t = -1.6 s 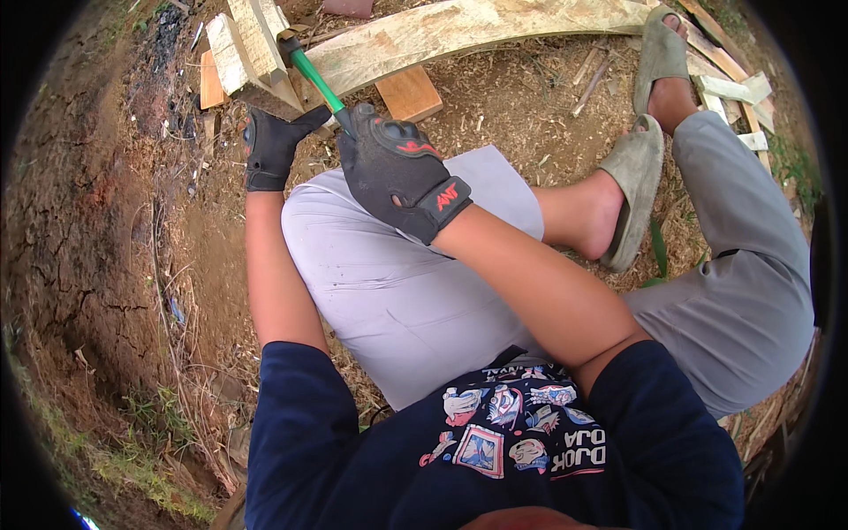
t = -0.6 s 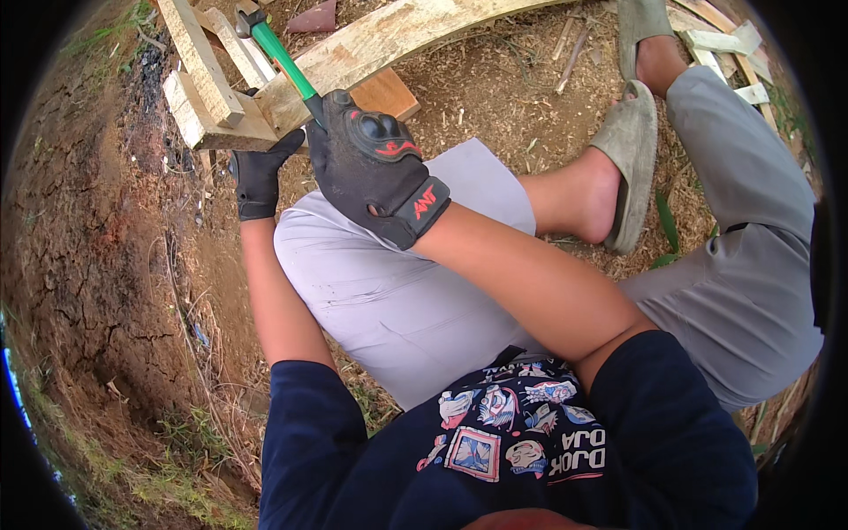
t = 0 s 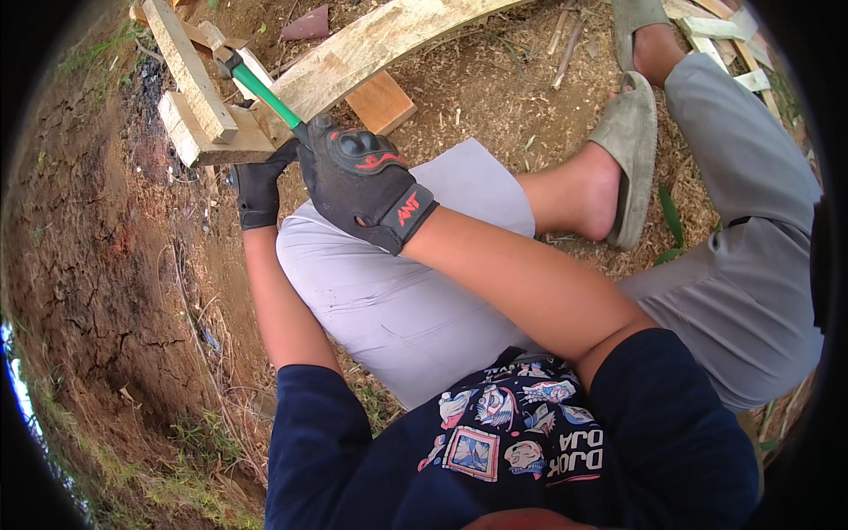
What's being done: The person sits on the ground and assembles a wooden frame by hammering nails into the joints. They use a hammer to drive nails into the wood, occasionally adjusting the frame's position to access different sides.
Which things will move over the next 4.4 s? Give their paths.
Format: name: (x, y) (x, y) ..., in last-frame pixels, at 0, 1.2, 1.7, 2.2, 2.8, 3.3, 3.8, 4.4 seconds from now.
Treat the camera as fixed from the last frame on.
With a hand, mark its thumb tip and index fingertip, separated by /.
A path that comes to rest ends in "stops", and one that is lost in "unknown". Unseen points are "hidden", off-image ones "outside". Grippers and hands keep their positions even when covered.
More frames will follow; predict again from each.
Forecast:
green-handled claw hammer: (262, 93) (269, 77) (275, 118) (291, 83) (336, 55) (280, 71) (279, 92) (283, 96)
left hand: (290, 145)/(272, 126) (303, 150)/(276, 129) (297, 153)/(264, 130) (302, 147)/(278, 127) (302, 151)/(272, 132) (141, 149)/(152, 110) (213, 89)/(177, 99) (227, 83)/(180, 105)
right hand: (318, 170)/(325, 157) (316, 161)/(325, 151) (308, 168)/(320, 161) (320, 143)/(333, 138) (355, 106)/(371, 105) (323, 115)/(338, 95) (307, 144)/(320, 130) (326, 125)/(331, 116)

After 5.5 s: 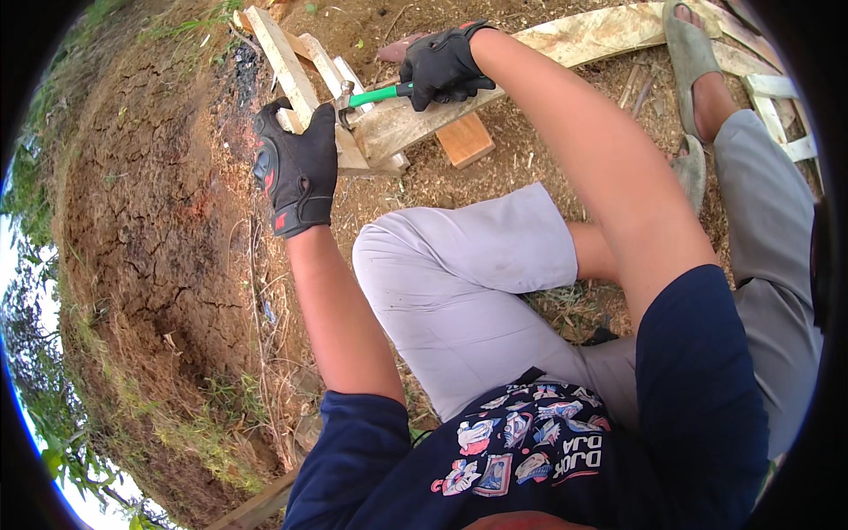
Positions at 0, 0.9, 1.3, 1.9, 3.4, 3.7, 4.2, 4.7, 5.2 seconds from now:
green-handled claw hammer: (375, 95) (373, 99) (380, 107) (378, 99) (379, 131) (373, 143) (389, 113) (447, 45) (386, 75)
wooden frame with long plank: (427, 109) (426, 116) (413, 118) (427, 112) (443, 88) (438, 91) (427, 99) (432, 91) (424, 97)
left hand: (331, 109)/(286, 108) (328, 108)/(285, 109) (330, 108)/(285, 108) (330, 109)/(285, 109) (303, 84)/(296, 88) (302, 89)/(298, 86) (345, 172)/(334, 147) (394, 155)/(385, 145) (399, 154)/(393, 143)
right hand: (418, 105)/(413, 91) (409, 114)/(414, 94) (417, 126)/(426, 109) (423, 101)/(411, 81) (406, 172)/(417, 169) (405, 183)/(414, 180) (406, 169)/(419, 158) (454, 115)/(483, 93) (421, 138)/(426, 127)

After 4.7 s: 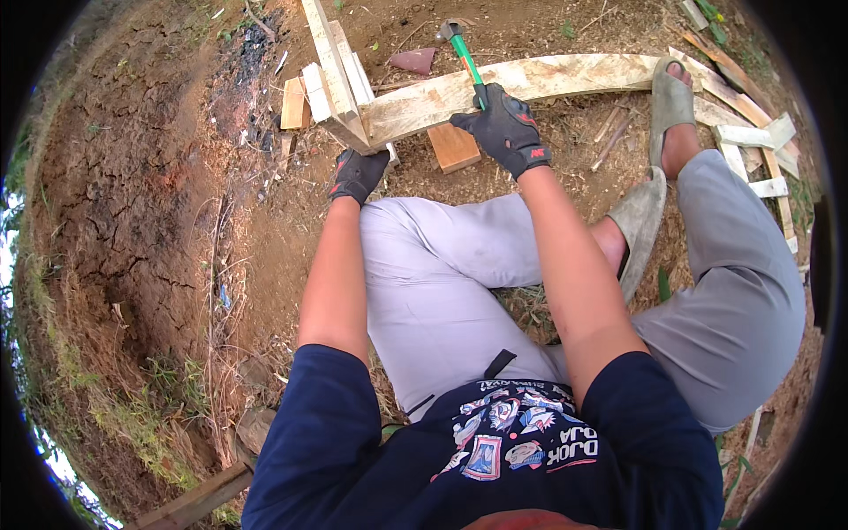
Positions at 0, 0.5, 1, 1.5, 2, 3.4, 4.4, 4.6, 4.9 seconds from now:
green-handled claw hammer: (466, 60) (416, 68) (394, 117) (391, 109) (390, 119) (410, 83) (397, 101) (396, 99) (397, 109)
right hand: (458, 120)/(486, 107) (432, 128)/(436, 121) (416, 171)/(418, 157) (405, 172)/(413, 163) (408, 169)/(415, 162) (430, 121)/(446, 111) (417, 136)/(431, 125) (419, 133)/(432, 120) (415, 149)/(428, 137)

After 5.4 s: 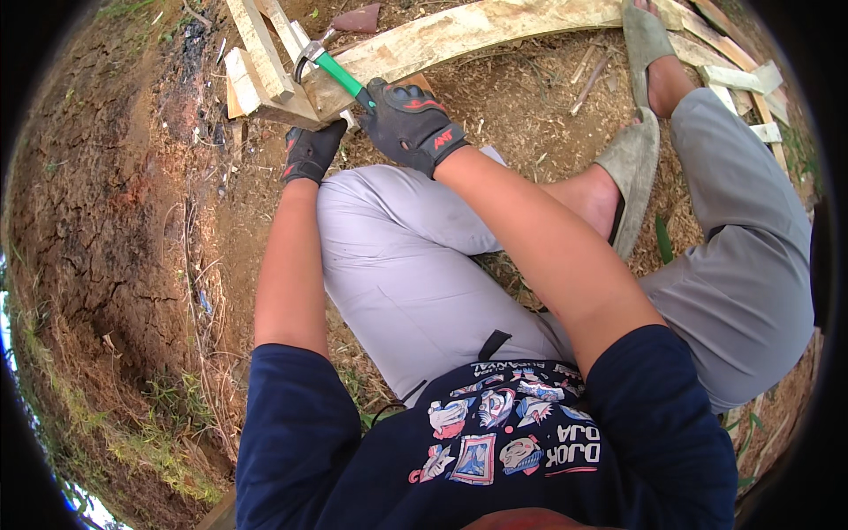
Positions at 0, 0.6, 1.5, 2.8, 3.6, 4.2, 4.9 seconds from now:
green-handled claw hammer: (339, 74) (334, 56) (334, 46) (362, 121) (364, 108) (377, 99) (358, 118)
wooden frame with long plank: (378, 60) (365, 76) (382, 75) (405, 52) stops
right hand: (363, 117)/(377, 101) (379, 80)/(384, 66) (384, 42)/(359, 22) (395, 172)/(401, 161) (386, 171)/(393, 157) (387, 173)/(399, 162) (388, 165)/(397, 158)

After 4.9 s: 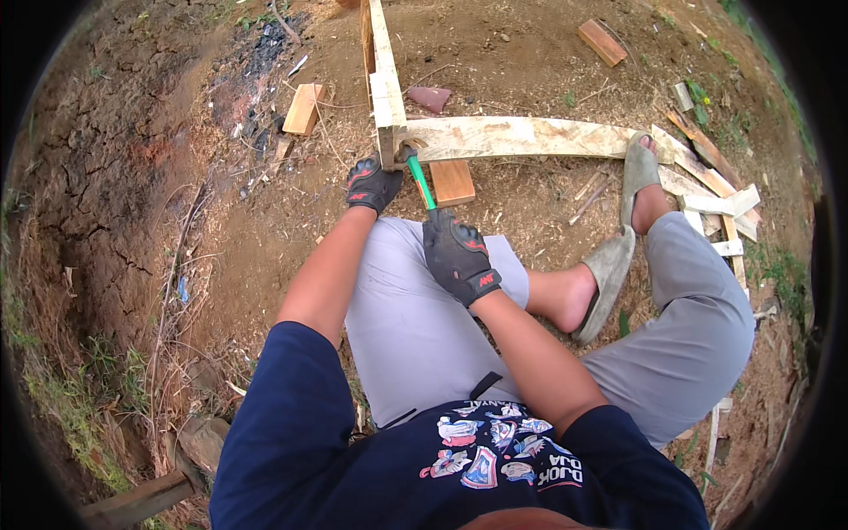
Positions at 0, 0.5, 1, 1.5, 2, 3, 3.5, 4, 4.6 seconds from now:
green-handled claw hammer: (419, 179) (457, 157) (413, 178) (442, 152) (417, 142) (408, 148) (425, 118) (422, 124) (420, 117)
wooden frame with long plank: (458, 138) (447, 139) (450, 138) (444, 139) stops
right hand: (431, 224)/(436, 221) (437, 215)/(443, 217) (428, 222)/(434, 224) (435, 203)/(443, 205) (427, 191)/(429, 187) (414, 190)/(413, 191) (429, 170)/(426, 170) (419, 171)/(418, 188) (428, 165)/(416, 180)

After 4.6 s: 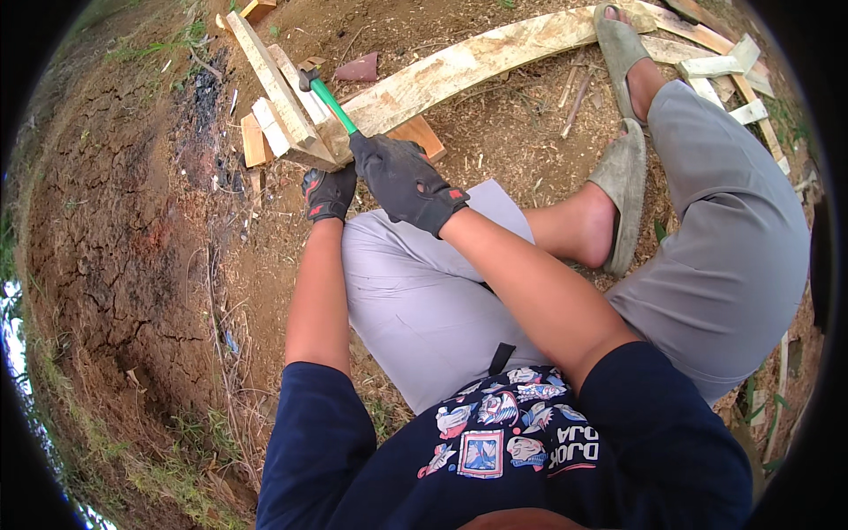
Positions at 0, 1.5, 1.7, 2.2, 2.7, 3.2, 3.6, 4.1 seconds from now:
green-handled claw hammer: (333, 105) (442, 13) (452, 18) (472, 20) (430, 22) (361, 81) (360, 129) (357, 134)
wooden frame with long plank: (390, 102) (322, 7) (325, 5) (331, 24) (349, 75) (375, 110) (390, 119) (391, 112)
left hand: (354, 161)/(338, 154) (270, 73)/(249, 86) (269, 74)/(246, 81) (283, 98)/(259, 95) (320, 139)/(290, 128) (369, 171)/(344, 159) (373, 195)/(354, 179) (239, 87)/(239, 98)
right hand: (363, 150)/(365, 167) (417, 79)/(440, 93) (425, 84)/(442, 91) (445, 74)/(455, 88) (418, 100)/(426, 97) (390, 117)/(404, 130) (390, 168)/(405, 158) (386, 172)/(397, 163)

